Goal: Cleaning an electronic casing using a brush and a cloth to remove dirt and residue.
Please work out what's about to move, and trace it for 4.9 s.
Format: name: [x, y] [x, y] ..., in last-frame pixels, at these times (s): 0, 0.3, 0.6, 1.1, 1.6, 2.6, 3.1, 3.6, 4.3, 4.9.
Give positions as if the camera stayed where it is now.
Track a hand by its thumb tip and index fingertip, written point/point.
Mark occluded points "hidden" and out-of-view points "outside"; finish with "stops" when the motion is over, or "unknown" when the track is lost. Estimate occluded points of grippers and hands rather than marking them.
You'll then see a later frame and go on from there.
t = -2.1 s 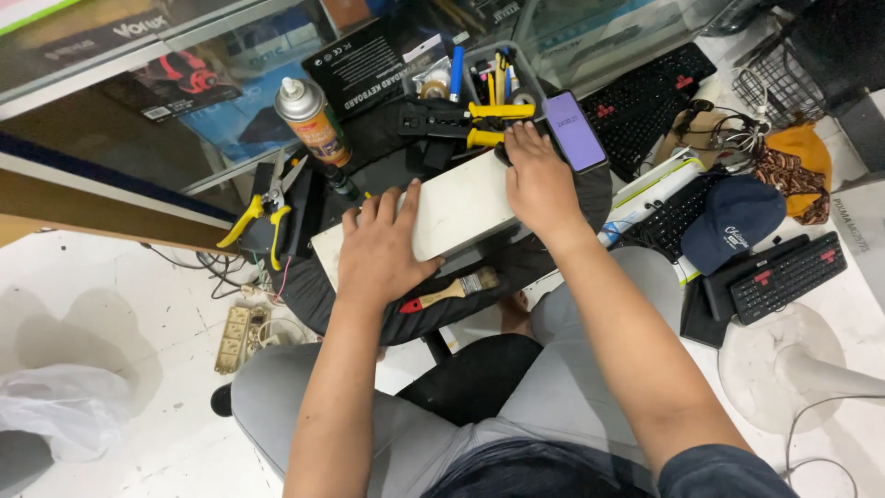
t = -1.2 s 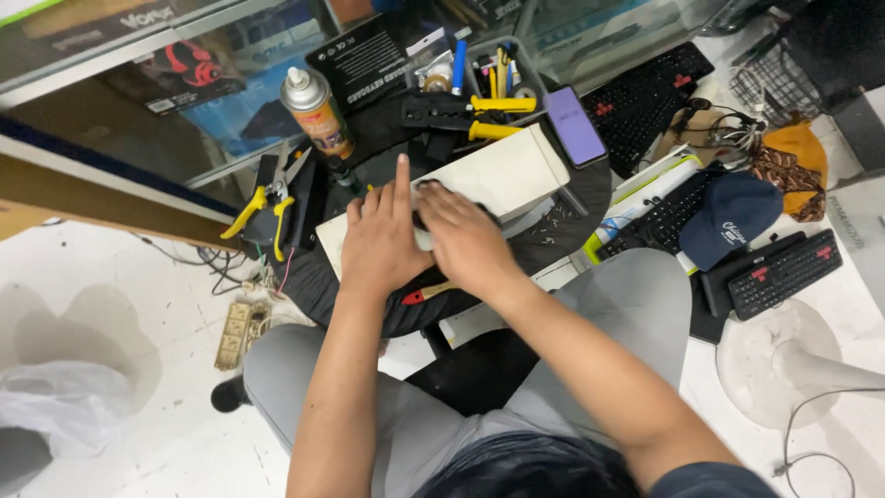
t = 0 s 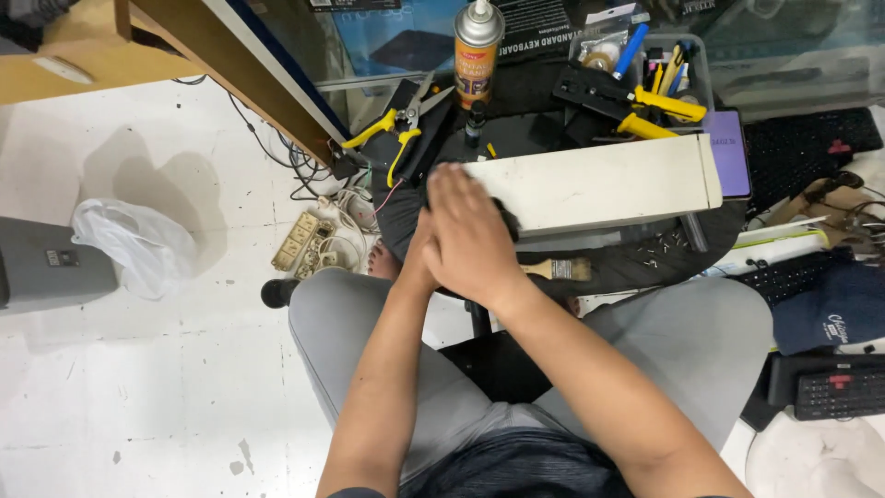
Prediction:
black cloth: [491, 216] [587, 174] [502, 193] [559, 223] [492, 222] [502, 202] [564, 257] [534, 292] [525, 306] [531, 370]
left hand: [475, 235]/[438, 175] [489, 241]/[441, 169] [481, 240]/[441, 169] [489, 243]/[443, 168] [483, 243]/[442, 169] [484, 242]/[443, 170] [405, 243]/[410, 190] [437, 297]/[489, 201] [382, 339]/[453, 234] [275, 340]/[320, 224]
right hand: [426, 239]/[431, 177] [568, 190]/[589, 149] [467, 215]/[476, 162] [561, 244]/[534, 226] [485, 242]/[463, 212] [473, 202]/[458, 164] [619, 242]/[579, 177] [545, 321]/[528, 276] [553, 336]/[552, 253] [578, 364]/[557, 310]

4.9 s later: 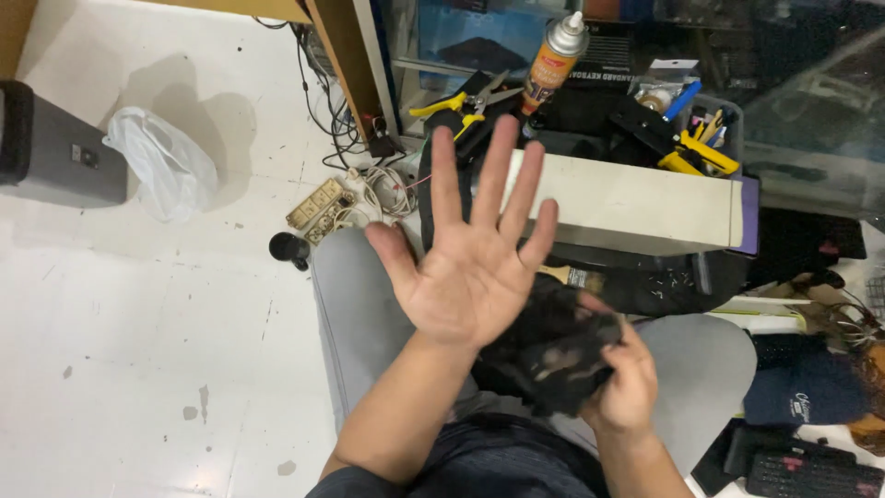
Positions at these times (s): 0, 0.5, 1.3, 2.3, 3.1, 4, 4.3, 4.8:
black cloth: [550, 346] [790, 292] [497, 282] [524, 199] [527, 187] [576, 160] [466, 166] [486, 240]
left hand: [372, 223]/[442, 133] [620, 361]/[710, 303] [494, 269]/[477, 255] [488, 231]/[502, 201] [498, 215]/[506, 184] [532, 181]/[547, 163] [458, 167]/[449, 161] [494, 259]/[492, 216]
right hand: [599, 345]/[585, 298] [799, 328]/[798, 268] [629, 246]/[622, 230] [549, 225]/[575, 153] [550, 230]/[573, 156] [555, 233]/[594, 135] [549, 229]/[587, 144] [486, 211]/[527, 150]

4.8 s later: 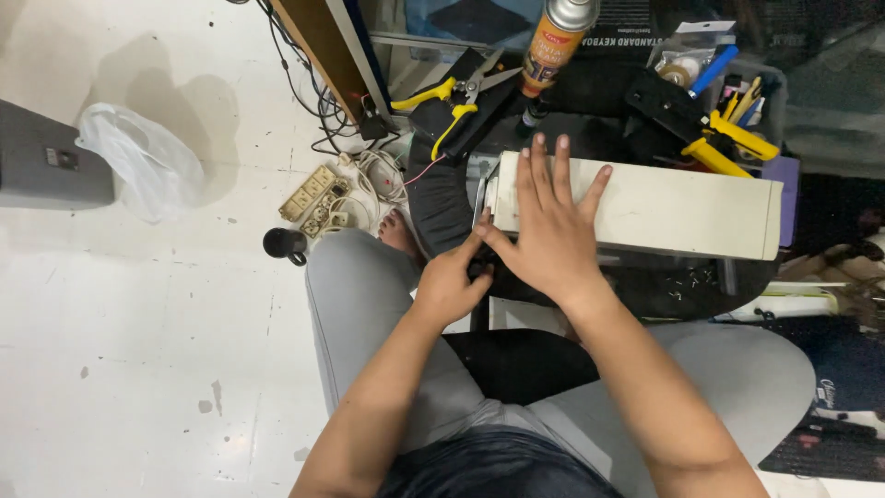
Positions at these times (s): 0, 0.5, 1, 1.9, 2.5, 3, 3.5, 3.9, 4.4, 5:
black cloth: [478, 263] [473, 264] [470, 269] [429, 224] [417, 230] stops
thin metal scraper strip: [480, 201] [480, 201] [480, 201] [480, 201] [480, 201] [463, 174] [456, 248] [500, 243] [512, 226] [516, 231]
left hand: [491, 271]/[488, 222] [489, 268]/[488, 218] [485, 274]/[487, 212] [453, 220]/[437, 213] [471, 208]/[465, 193] [466, 190]/[466, 188] [452, 250]/[469, 228] [490, 278]/[501, 244] [500, 263]/[508, 227] [503, 270]/[509, 232]
right hand: [478, 227]/[524, 155] [471, 207]/[513, 149] [508, 224]/[531, 167] [492, 293]/[498, 251] [548, 312]/[539, 307] [561, 312]/[549, 308] [573, 200]/[572, 172] [546, 185]/[548, 155] stops

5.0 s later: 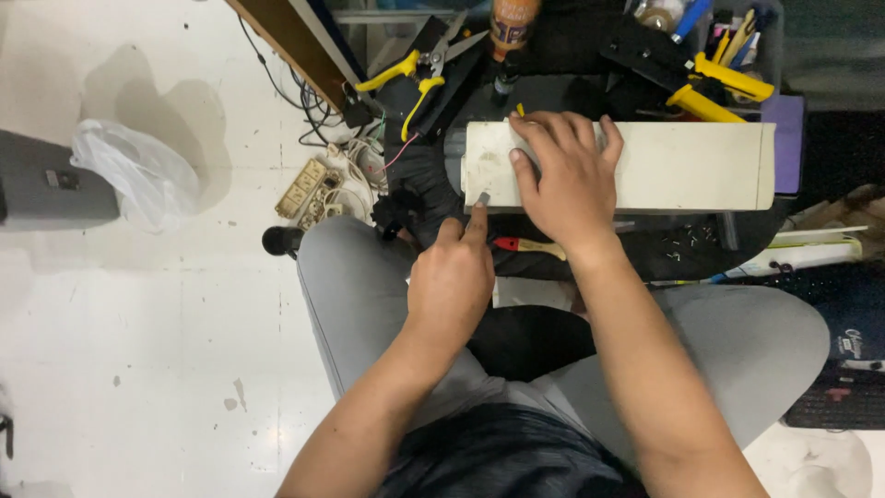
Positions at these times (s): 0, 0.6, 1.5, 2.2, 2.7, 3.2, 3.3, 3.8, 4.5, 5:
thin metal scraper strip: [481, 203] [483, 209] [468, 199] [468, 202] [475, 187] [475, 158] [481, 174] [488, 164] [487, 160] [493, 152]
left hand: [478, 245]/[480, 206] [485, 251]/[485, 210] [473, 247]/[470, 201] [472, 246]/[467, 202] [479, 229]/[474, 185] [476, 201]/[474, 156] [478, 221]/[479, 174] [482, 213]/[482, 169] [486, 206]/[485, 164] [491, 201]/[491, 158]
right hand: [515, 151]/[514, 123] [515, 152]/[513, 122] [516, 144]/[516, 117] [515, 148]/[514, 120] [515, 153]/[511, 127] [517, 152]/[514, 124] [517, 148]/[516, 118] [515, 150]/[512, 121] [513, 159]/[509, 128] [534, 153]/[514, 125]

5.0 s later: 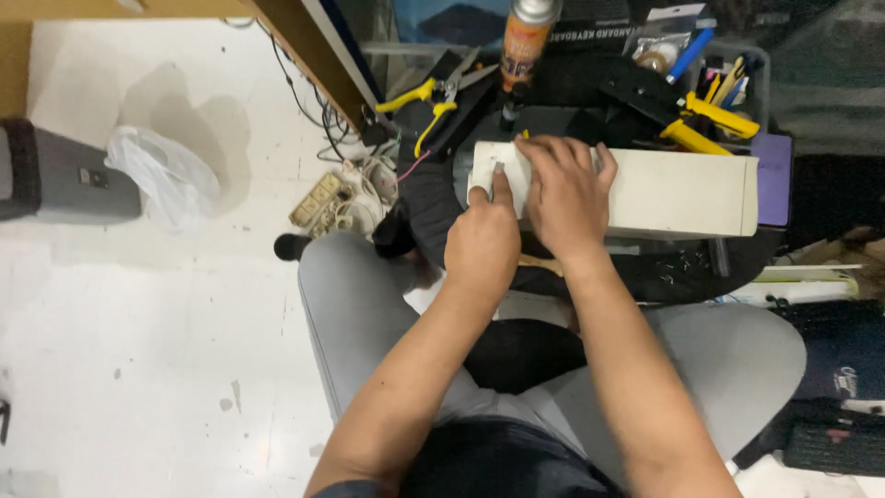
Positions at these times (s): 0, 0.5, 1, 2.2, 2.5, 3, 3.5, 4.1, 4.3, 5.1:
thin metal scraper strip: [498, 169] [503, 169] [503, 168] [459, 157] [470, 150] [485, 152] [490, 161] [488, 170] [495, 176] [507, 181]
left hand: [495, 215]/[496, 176] [498, 213]/[500, 170] [497, 215]/[500, 170] [436, 179]/[455, 159] [447, 157]/[458, 150] [456, 167]/[477, 160] [463, 174]/[487, 167] [457, 182]/[482, 173] [464, 186]/[492, 176] [477, 193]/[504, 184]
right hand: [536, 174]/[519, 147] [538, 165]/[519, 144] [554, 172]/[553, 115] [553, 168]/[549, 121] [548, 163]/[544, 136] [549, 163]/[541, 139] [552, 164]/[543, 137] [551, 166]/[542, 137] [551, 171]/[543, 139] [570, 172]/[565, 128]

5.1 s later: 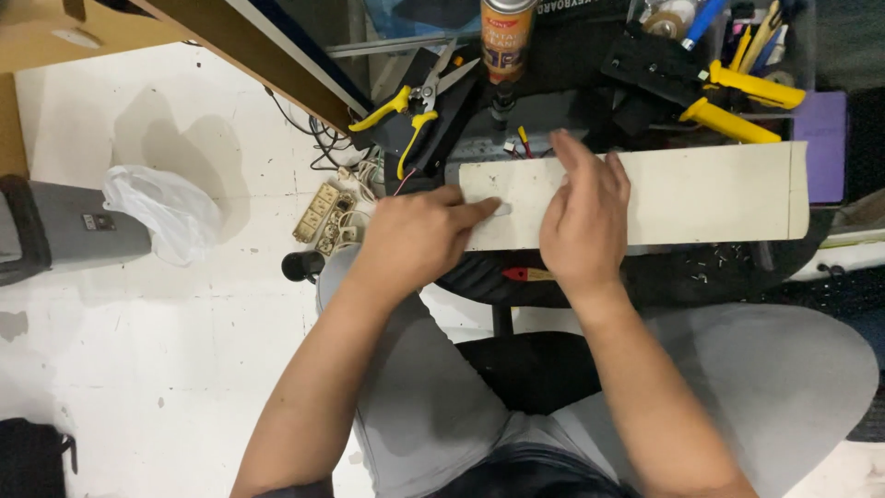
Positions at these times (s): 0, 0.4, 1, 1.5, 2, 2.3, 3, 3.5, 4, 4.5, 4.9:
thin metal scraper strip: [499, 208] [486, 216] [495, 237] [496, 232] [499, 233] [525, 236] [544, 239] [562, 233] [574, 227] [435, 244] [459, 251]
left hand: [466, 226]/[496, 210] [454, 242]/[482, 225] [459, 256]/[488, 240] [458, 251]/[489, 224] [461, 251]/[490, 229] [483, 255]/[511, 229] [511, 258]/[537, 232] [526, 253]/[556, 225] [535, 245]/[561, 220] [419, 285]/[427, 238] [445, 295]/[458, 253]
right hand: [572, 186]/[560, 136] [618, 180]/[633, 123] [613, 184]/[629, 127] [614, 183]/[626, 131] [621, 180]/[636, 134] [627, 172]/[645, 131] [713, 166]/[667, 121] [713, 168]/[669, 126] [721, 168]/[673, 124] [652, 173]/[609, 138] [519, 186]/[522, 154]

